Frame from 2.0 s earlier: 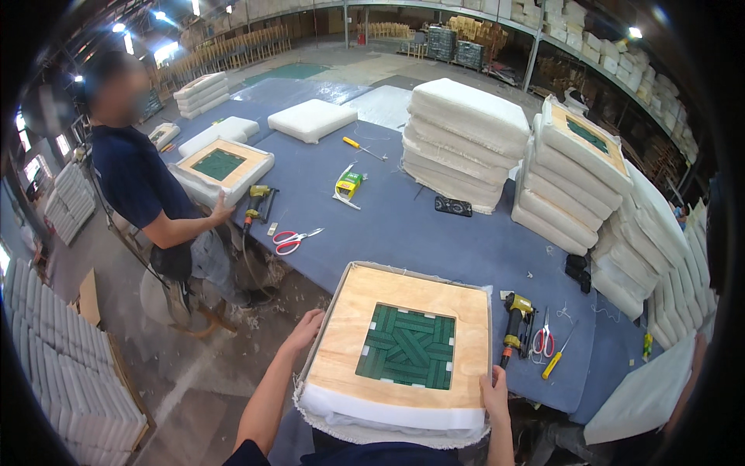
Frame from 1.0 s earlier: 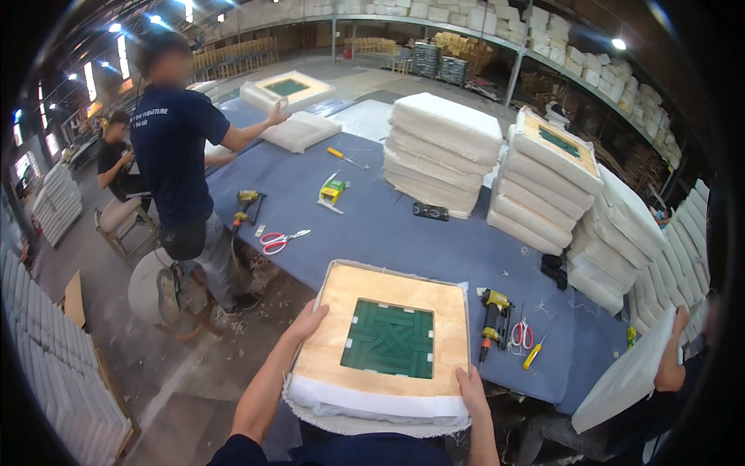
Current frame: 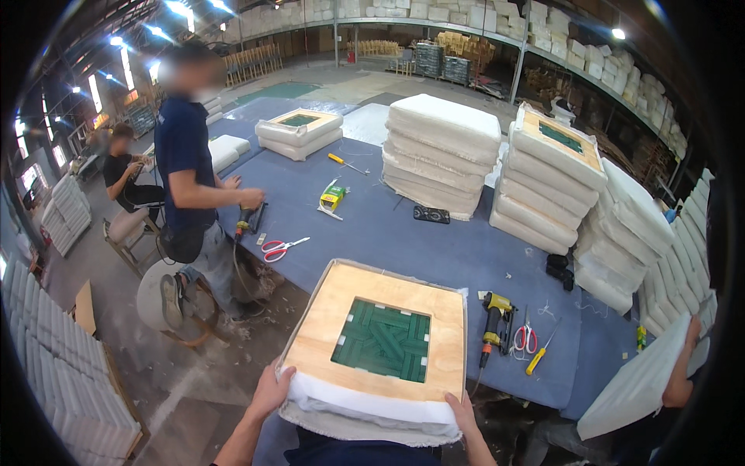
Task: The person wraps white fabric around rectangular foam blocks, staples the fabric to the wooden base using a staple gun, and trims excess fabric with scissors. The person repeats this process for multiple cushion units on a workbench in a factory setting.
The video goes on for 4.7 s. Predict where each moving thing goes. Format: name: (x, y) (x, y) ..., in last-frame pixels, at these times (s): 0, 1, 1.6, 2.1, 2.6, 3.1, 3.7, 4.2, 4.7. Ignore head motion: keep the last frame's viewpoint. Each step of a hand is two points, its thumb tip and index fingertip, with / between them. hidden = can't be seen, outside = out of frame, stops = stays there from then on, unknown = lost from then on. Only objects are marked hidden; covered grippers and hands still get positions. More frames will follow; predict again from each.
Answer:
white fabric seat cushion with wooden base: (378, 347) (376, 240) (380, 233) (389, 204) (367, 197) (363, 262) (393, 263) (364, 245) (353, 246)
left hand: (290, 370)/(287, 357) (349, 260)/(333, 211) (372, 256)/(387, 198) (403, 184)/(421, 170) (396, 201)/(384, 132) (335, 294)/(335, 237) (311, 298)/(293, 270) (313, 328)/(286, 295) (294, 315)/(275, 279)
right hand: (445, 395)/(448, 384) (427, 285)/(444, 252) (396, 263)/(412, 214) (430, 190)/(430, 183) (399, 226)/(412, 202) (486, 252)/(463, 243) (464, 286)/(448, 284) (338, 269)/(336, 263) (307, 286)/(308, 281)

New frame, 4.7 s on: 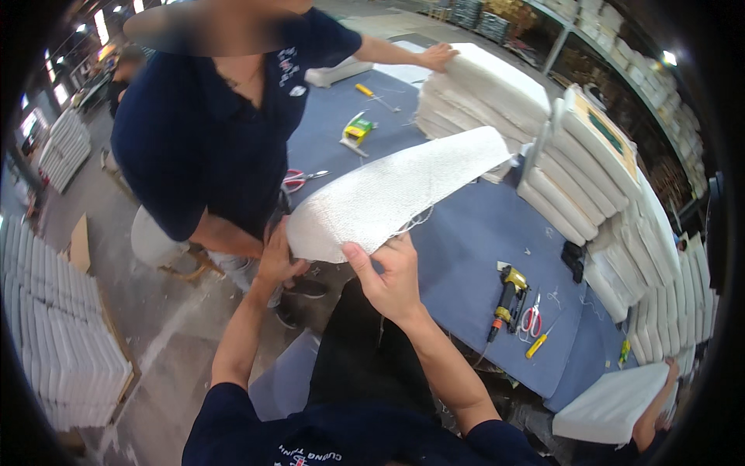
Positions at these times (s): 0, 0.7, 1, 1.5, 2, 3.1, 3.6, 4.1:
white fabric seat cushion with wooden base: (390, 196) (366, 199) (349, 197) (357, 196) (353, 192) (360, 189) (388, 213) (361, 227)
left hand: (305, 260)/(288, 220) (306, 261)/(278, 215) (295, 214)/(308, 172) (315, 211)/(325, 169) (310, 226)/(297, 172) (268, 271)/(222, 207) (362, 277)/(288, 216) (368, 271)/(290, 203)
right hand: (347, 249)/(347, 241) (332, 243)/(336, 234) (337, 238)/(343, 247) (345, 243)/(347, 248) (330, 245)/(333, 232) (442, 321)/(441, 321) (505, 265)/(511, 243) (498, 265)/(501, 255)

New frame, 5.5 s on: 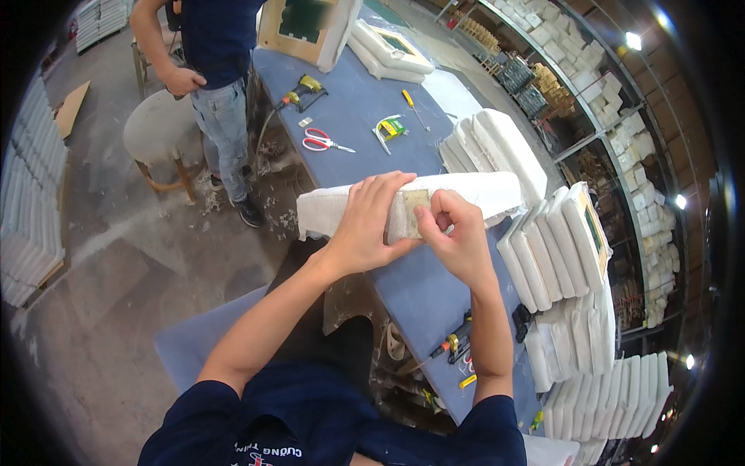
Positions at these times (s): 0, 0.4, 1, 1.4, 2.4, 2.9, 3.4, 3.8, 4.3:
white fabric seat cushion with wooden base: (413, 204) (420, 189) (422, 175) (436, 171) (442, 168) (432, 173) (457, 190) (359, 239) (352, 245)
yellow and black pneumatic staple gun: (458, 338) (458, 338) (472, 331) (473, 337) (421, 244) (442, 249) (470, 333) stops
small beige rectangular card: (416, 212) (461, 230) (430, 289) stops
left hand: (416, 239)/(411, 174) (421, 221)/(422, 173) (416, 191)/(420, 159) (417, 184)/(421, 156) (384, 173)/(396, 145) (378, 174)/(393, 142) (385, 200)/(400, 145) (241, 254)/(274, 234) (365, 334)/(402, 316)
right hand: (420, 215)/(441, 224) (455, 235)/(457, 245) (453, 320)/(474, 317) (464, 333)/(485, 328) (376, 248)/(398, 214) (400, 249)/(418, 231) (445, 311)/(451, 308) (408, 330)/(398, 325) (390, 326)/(380, 321)

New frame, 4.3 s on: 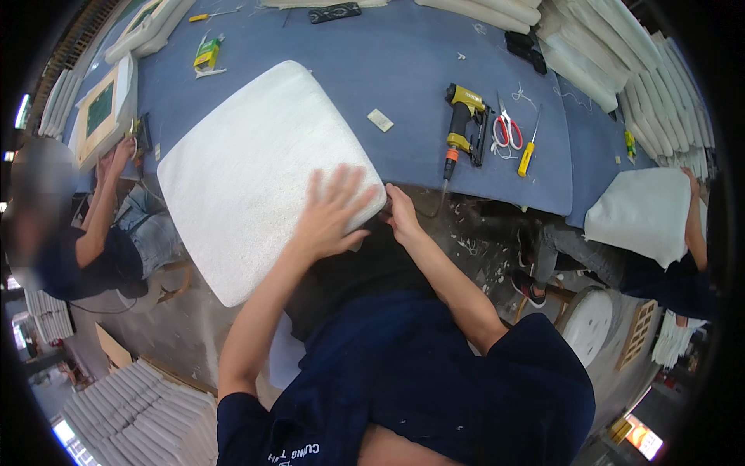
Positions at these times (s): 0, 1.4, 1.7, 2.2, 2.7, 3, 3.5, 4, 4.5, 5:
white fabric seat cushion with wooden base: (268, 181) (262, 171) (265, 180) (220, 182) (94, 164) (109, 150) (112, 127) (125, 138) (127, 165) (86, 157)
left hand: (361, 233)/(371, 186) (384, 207)/(376, 196) (381, 214)/(387, 194) (264, 231)/(213, 231) (113, 152)/(32, 133) unknown
right hand: (388, 185)/(377, 189) (367, 185)/(351, 183) (373, 177)/(348, 178) (326, 142)/(292, 141) (80, 190)/(112, 172) (130, 116)/(120, 114) (140, 48)/(92, 49) unknown

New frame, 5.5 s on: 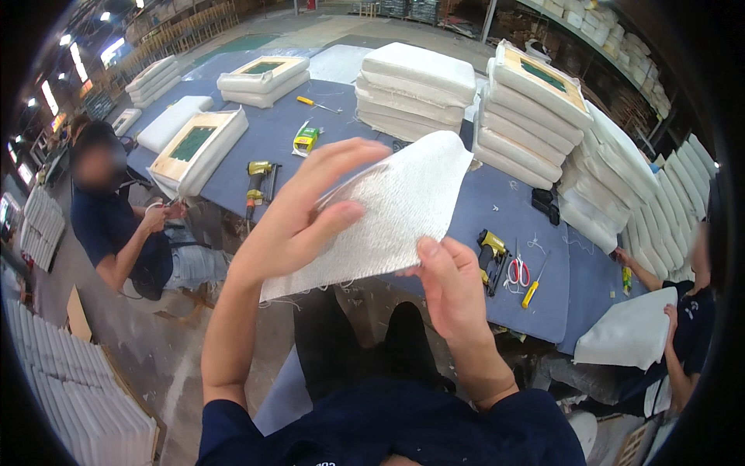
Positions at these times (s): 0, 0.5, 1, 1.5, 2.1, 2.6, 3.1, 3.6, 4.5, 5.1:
white fabric seat cushion with wooden base: (378, 221) (361, 206) (363, 176) (353, 171) (274, 170) (255, 171) (281, 187) (309, 201) (293, 191) (259, 173)
small beige rectangular card: (427, 247) (427, 247) (427, 247) (427, 247) (427, 247) (433, 244) (426, 155) (327, 186) (432, 165) (380, 255)
left hand: (363, 215)/(377, 155) (352, 194)/(377, 174) (356, 240)/(338, 125) (366, 209)/(319, 118) (265, 167)/(211, 115) (272, 176)/(196, 139) (326, 205)/(231, 145) (371, 227)/(278, 150) (351, 213)/(328, 161) (268, 161)/(255, 131)
right hand: (423, 236)/(399, 245) (390, 253)/(369, 261) (375, 222)/(360, 245) (359, 218)/(350, 215) (422, 225)/(434, 213) (431, 246)/(438, 242) (453, 149)/(449, 159) (336, 170)/(360, 189) (440, 155)/(428, 170) (473, 263)/(485, 251)

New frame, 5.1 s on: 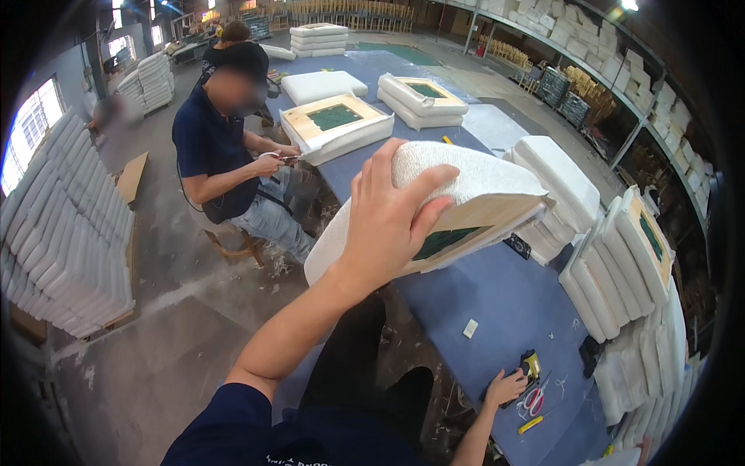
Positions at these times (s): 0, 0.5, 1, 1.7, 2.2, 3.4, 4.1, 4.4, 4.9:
white fabric seat cushion with wooden base: (431, 212) (423, 223) (462, 232) (476, 230) (439, 223) (440, 298) (408, 298) (401, 295) (393, 304)
yellow and black pneumatic staple gun: (524, 375) (534, 367) (472, 344) (468, 315) (519, 320) (521, 382) stops
left hand: (444, 207)/(451, 176) (445, 226)/(452, 191) (453, 221)/(474, 188) (421, 230)/(476, 199) (456, 205)/(466, 166) (431, 374)/(453, 329) (438, 225)/(444, 205) (382, 402)/(402, 388) (372, 402)/(380, 397)
right hand: (505, 372)/(521, 368) (523, 368)/(550, 354) (445, 326)/(463, 312) (439, 308)/(459, 285) (492, 322)/(490, 320) (504, 326)/(508, 323) (511, 305)/(512, 300) (434, 392)/(432, 389) (414, 408)/(406, 417)

